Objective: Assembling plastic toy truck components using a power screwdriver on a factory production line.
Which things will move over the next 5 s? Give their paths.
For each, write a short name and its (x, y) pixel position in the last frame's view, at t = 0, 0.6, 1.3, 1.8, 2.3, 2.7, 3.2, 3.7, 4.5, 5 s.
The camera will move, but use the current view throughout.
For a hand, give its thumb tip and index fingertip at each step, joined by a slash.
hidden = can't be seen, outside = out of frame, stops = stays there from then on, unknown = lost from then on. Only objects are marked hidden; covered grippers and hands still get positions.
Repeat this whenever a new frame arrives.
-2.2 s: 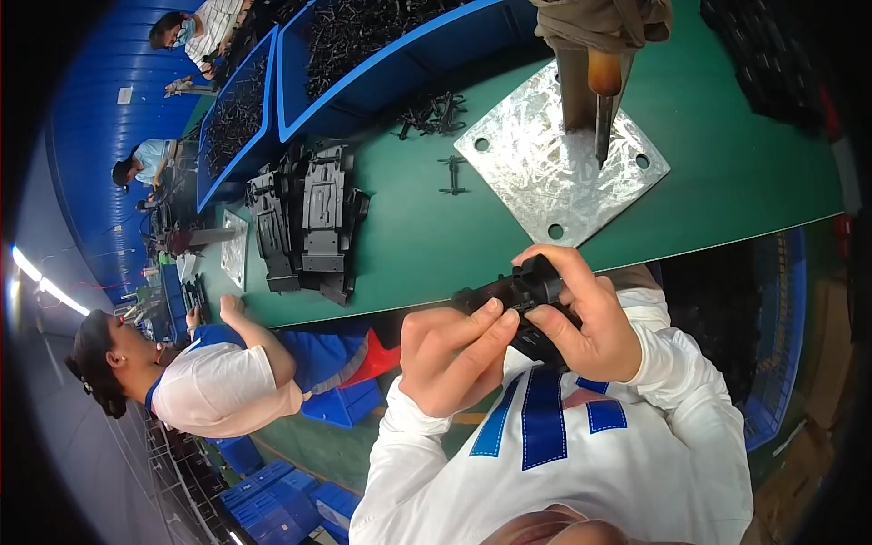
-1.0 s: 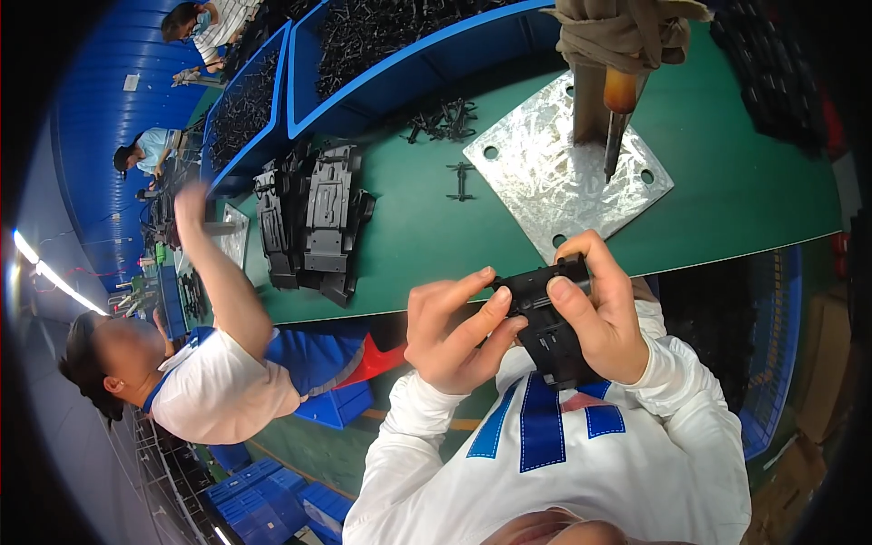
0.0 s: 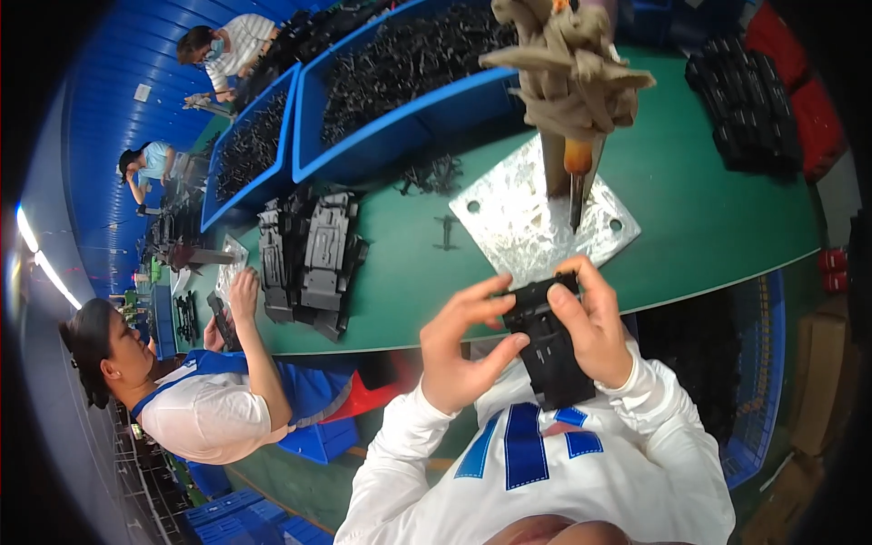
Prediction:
black plastic toy truck chassis: (550, 343) (533, 356) (529, 335) (523, 316) (535, 311) (609, 329) (599, 310) stops
left hand: (524, 337)/(507, 301) (506, 369)/(475, 310) (499, 343)/(499, 321) (489, 324)/(491, 306) (490, 322)/(502, 289) (552, 321)/(558, 279) (552, 277)/(538, 245) (549, 277)/(541, 245) (545, 276)/(540, 246) (542, 274)/(545, 250)
right hand: (551, 291)/(555, 284) (533, 336)/(548, 314) (521, 327)/(531, 264) (518, 347)/(500, 319) (528, 339)/(510, 305) (605, 271)/(567, 272) (603, 251)/(560, 252) stops

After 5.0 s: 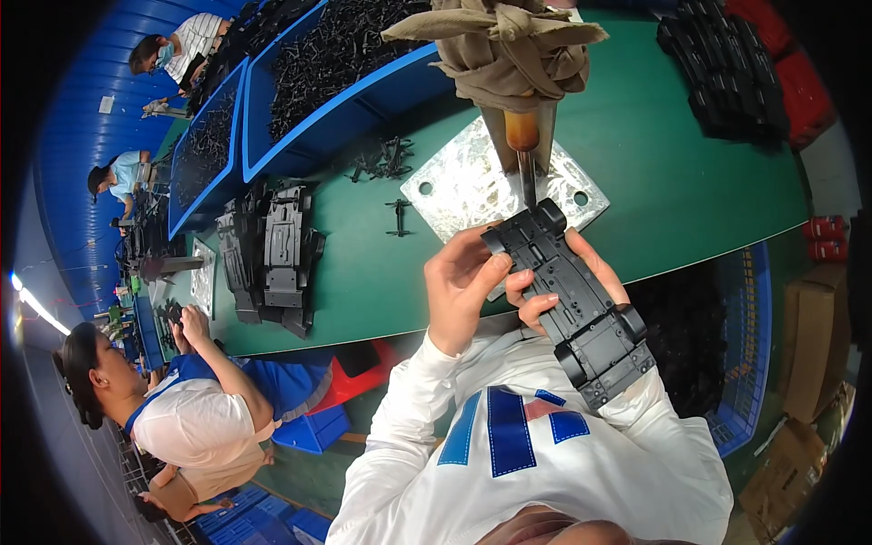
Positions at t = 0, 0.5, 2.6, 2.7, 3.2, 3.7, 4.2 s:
black plastic toy truck chassis: (567, 297) (567, 297) (565, 296) (565, 296) (566, 298) (569, 296) (584, 292)
left hand: (499, 258)/(502, 231) (498, 257)/(501, 230) (501, 259)/(502, 228) (497, 258)/(502, 229) (502, 261)/(498, 228) (508, 259)/(508, 231) (525, 253)/(518, 218)
right hand: (569, 228)/(519, 230) (570, 227)/(519, 230) (568, 228)/(518, 232) (570, 229)/(519, 231) (570, 229)/(520, 232) (574, 231)/(523, 235) (598, 226)/(542, 229)

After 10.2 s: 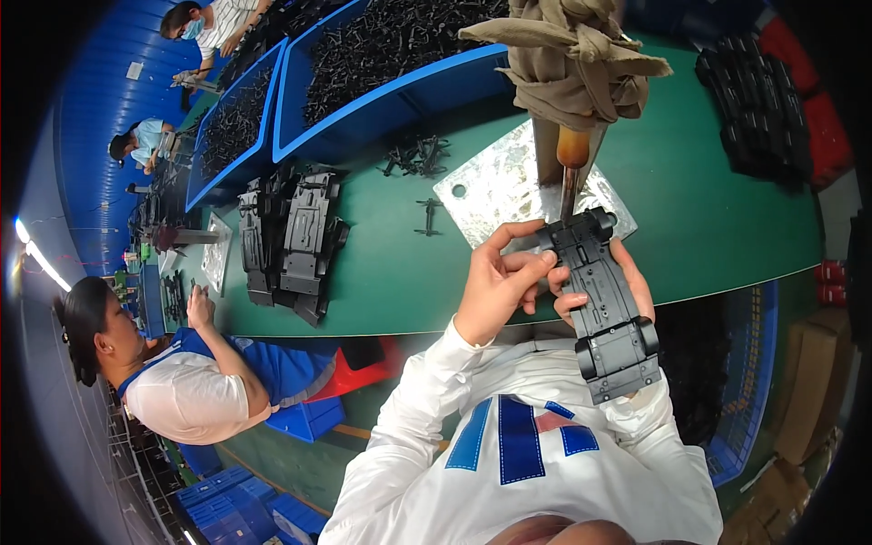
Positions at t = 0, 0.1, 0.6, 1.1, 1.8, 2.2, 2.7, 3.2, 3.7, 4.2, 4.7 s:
black plastic toy truck chassis: (599, 300) (597, 299) (586, 301) (585, 301) (589, 284) (592, 278) stops
left hand: (553, 257)/(541, 227) (547, 254)/(541, 225) (538, 257)/(531, 227) (533, 254)/(528, 225) (531, 227)/(533, 208) (533, 218)/(535, 201) stops
right hand: (614, 236)/(566, 233) (612, 235)/(564, 232) (600, 239)/(558, 240) (599, 240)/(561, 238) (605, 223)/(558, 219) (607, 218)/(572, 215) (612, 219)/(567, 206) stops

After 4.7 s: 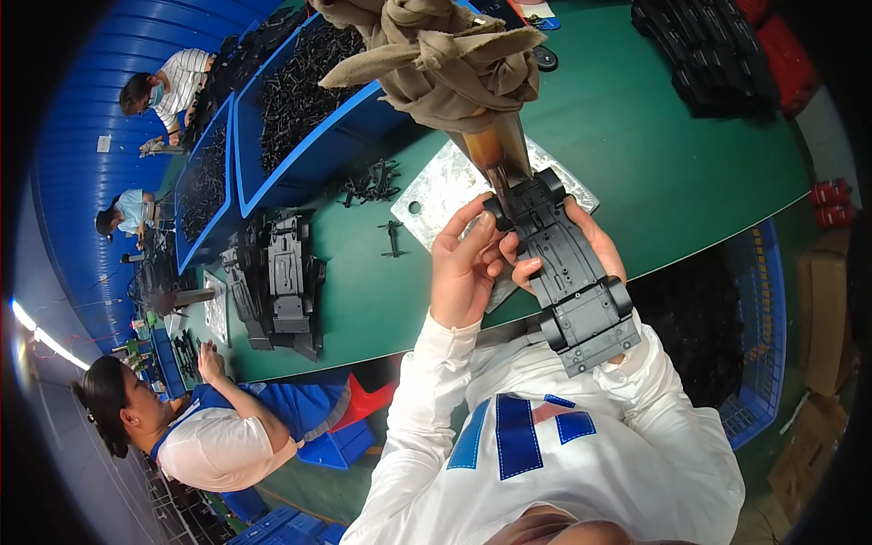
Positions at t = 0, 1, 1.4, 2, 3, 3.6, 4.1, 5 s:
black plastic toy truck chassis: (563, 264) (562, 265) (562, 266) (563, 263) (469, 331) (447, 360) (450, 350) (461, 345)
left hand: (483, 217)/(491, 197) (482, 218)/(490, 198) (483, 219)/(489, 200) (481, 216)/(485, 197) (390, 319)/(390, 292) (382, 352)/(374, 315) (375, 337)/(376, 303) (390, 330)/(384, 298)
right hand: (571, 200)/(521, 199) (569, 200)/(520, 199) (567, 201)/(520, 203) (564, 197)/(517, 198) (455, 264)/(411, 287) (447, 296)/(402, 320) (446, 283)/(398, 307) (459, 278)/(411, 305)

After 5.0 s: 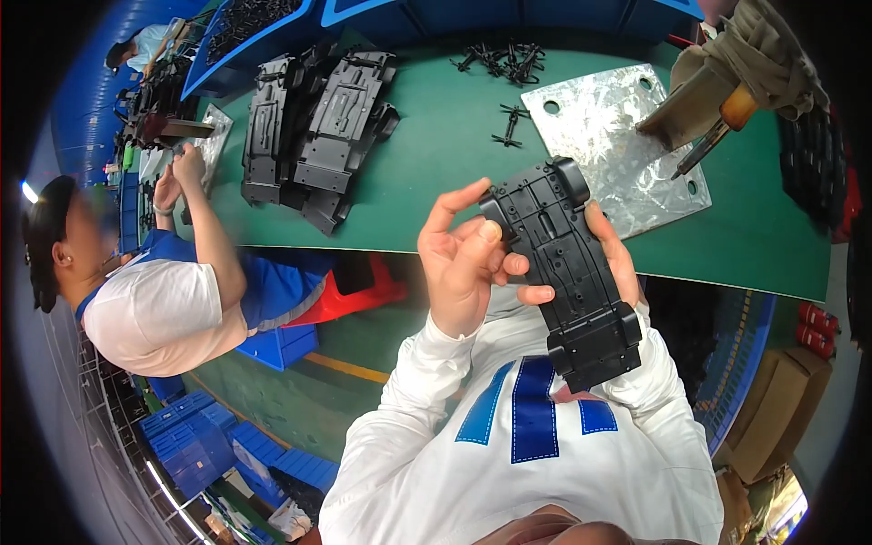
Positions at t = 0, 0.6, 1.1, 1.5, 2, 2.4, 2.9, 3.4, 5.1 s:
black plastic toy truck chassis: (563, 272) (602, 269) (609, 266) (584, 273) (610, 272) (636, 257) (636, 242) stops
left hand: (487, 223)/(480, 183) (540, 217)/(531, 183) (555, 209)/(547, 176) (528, 215)/(522, 179) (568, 205)/(559, 181) (602, 172)/(591, 164) (606, 149)/(601, 139) (609, 146)/(605, 137) unknown
right hand: (583, 200)/(521, 205) (620, 203)/(563, 192) (631, 199)/(569, 204) (611, 225)/(573, 198) (632, 228)/(602, 220) (657, 208)/(624, 206) (661, 196)/(630, 194) stops

